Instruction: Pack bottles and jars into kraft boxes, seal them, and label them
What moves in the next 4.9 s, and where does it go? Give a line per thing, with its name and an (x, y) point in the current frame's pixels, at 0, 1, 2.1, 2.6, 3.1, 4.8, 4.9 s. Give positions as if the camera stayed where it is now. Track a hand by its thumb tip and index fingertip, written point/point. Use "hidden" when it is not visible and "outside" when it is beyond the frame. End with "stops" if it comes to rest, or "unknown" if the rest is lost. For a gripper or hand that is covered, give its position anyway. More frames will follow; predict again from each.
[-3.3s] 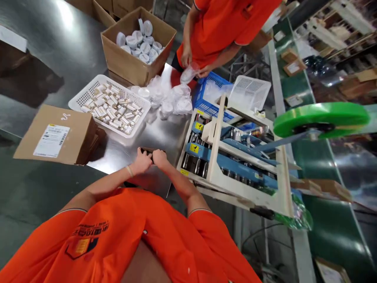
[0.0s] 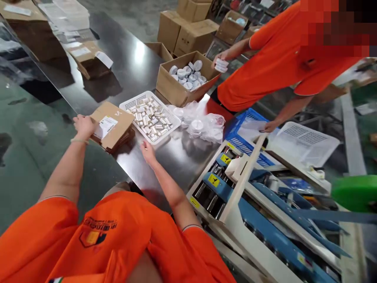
small kraft box: (109, 124) (169, 175) (166, 165) (157, 157) (157, 160) (151, 153) (151, 153)
white jar in plastic wrap: (196, 127) (196, 127) (196, 127) (196, 127) (190, 132) hidden hidden
left hand: (100, 121)/(92, 121) (175, 167)/(170, 168) (168, 167)/(165, 151) (152, 163)/(158, 150) (148, 162)/(159, 154) unknown
right hand: (138, 143)/(139, 142) (153, 182)/(154, 174) (160, 175)/(170, 162) (189, 139)/(187, 137) (188, 133)/(193, 125) (144, 124)/(147, 121) (145, 124)/(147, 121)

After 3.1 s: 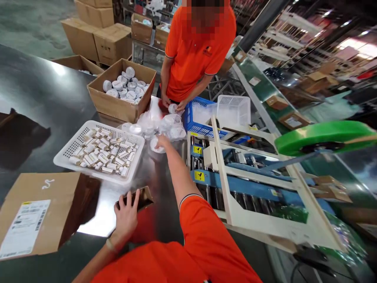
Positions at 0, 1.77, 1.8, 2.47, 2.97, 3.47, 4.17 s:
small kraft box: (140, 199) (129, 195) (129, 195) (136, 196) (156, 201) (154, 203) (166, 187)
white jar in plastic wrap: (157, 145) hidden hidden hidden (170, 240) (170, 240) hidden
right hand: (155, 146)/(156, 136) (103, 165)/(105, 159) (104, 164)/(105, 159) (143, 201)/(144, 200) (167, 204)/(166, 203) (164, 215)/(160, 215) (176, 198)/(177, 193)

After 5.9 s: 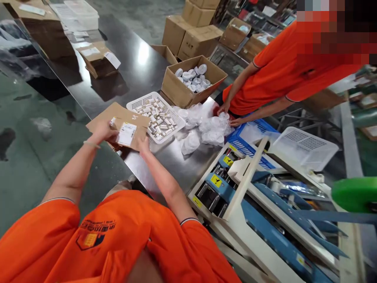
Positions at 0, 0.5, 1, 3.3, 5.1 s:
small kraft box: (125, 129) (160, 164) (169, 164) (160, 160) (166, 161)
white jar in plastic wrap: (190, 142) (190, 142) (190, 142) (173, 146) hidden
left hand: (117, 132)/(111, 128) (153, 156)/(148, 161) (178, 153)/(178, 150) (156, 165)/(163, 152) (164, 171)/(162, 168)

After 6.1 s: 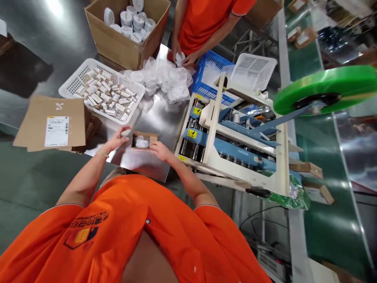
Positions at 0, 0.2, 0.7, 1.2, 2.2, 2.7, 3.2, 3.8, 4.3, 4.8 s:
small kraft box: (144, 141) (144, 142) (145, 142) (172, 119) hidden hidden hidden hidden hidden hidden
small kraft box: (54, 123) (54, 123) (54, 123) (54, 123) (54, 123) (66, 127) (78, 131) (78, 121) (149, 151) (156, 148)
stack of flat kraft boxes: (58, 128) (58, 128) (58, 128) (58, 128) (58, 128) (69, 134) (80, 138) (73, 141) stops
left hand: (132, 139)/(134, 131) (140, 142)/(139, 135) (143, 148)/(141, 134) (170, 124)/(171, 112) unknown
right hand: (150, 151)/(149, 152) (150, 149)/(149, 152) (153, 146)/(150, 140) (163, 146)/(166, 144) (124, 144)/(123, 146) unknown

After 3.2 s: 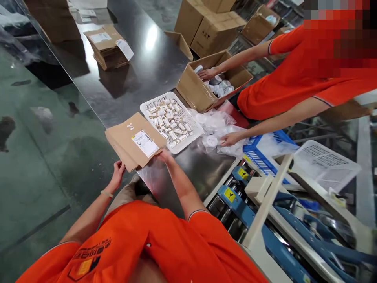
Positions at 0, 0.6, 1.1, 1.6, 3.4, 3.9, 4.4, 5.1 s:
small kraft box: (138, 140) (155, 141) (191, 194) (199, 197) (187, 168) (181, 181) (193, 172) (191, 172)
white jar in plastic wrap: (210, 143) (210, 143) (210, 143) (210, 143) (212, 139) (182, 173) hidden hidden
left hand: (123, 160)/(120, 162) (146, 166)/(140, 152) (182, 182)/(173, 182) (211, 184)/(211, 181) (169, 171)/(180, 161) (183, 176)/(183, 160) (185, 179)/(188, 174) (183, 179)/(181, 177)
right hand: (153, 143)/(153, 148) (177, 147)/(178, 149) (195, 193)/(191, 186) (201, 188)/(192, 190) (213, 137)/(212, 139) (188, 181)/(183, 176) (186, 153)/(186, 154) (201, 155)/(199, 152)

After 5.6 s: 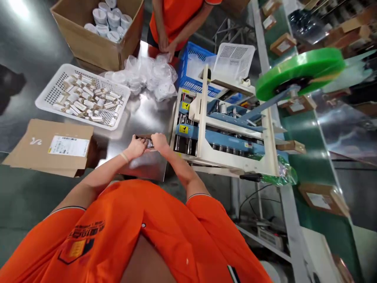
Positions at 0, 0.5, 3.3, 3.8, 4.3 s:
small kraft box: (52, 145) (52, 145) (101, 142) (140, 154) (143, 159)
left hand: (149, 150)/(147, 145) (148, 148)/(147, 139) (77, 142)/(53, 132) (132, 149)/(128, 156) (141, 146)/(138, 137)

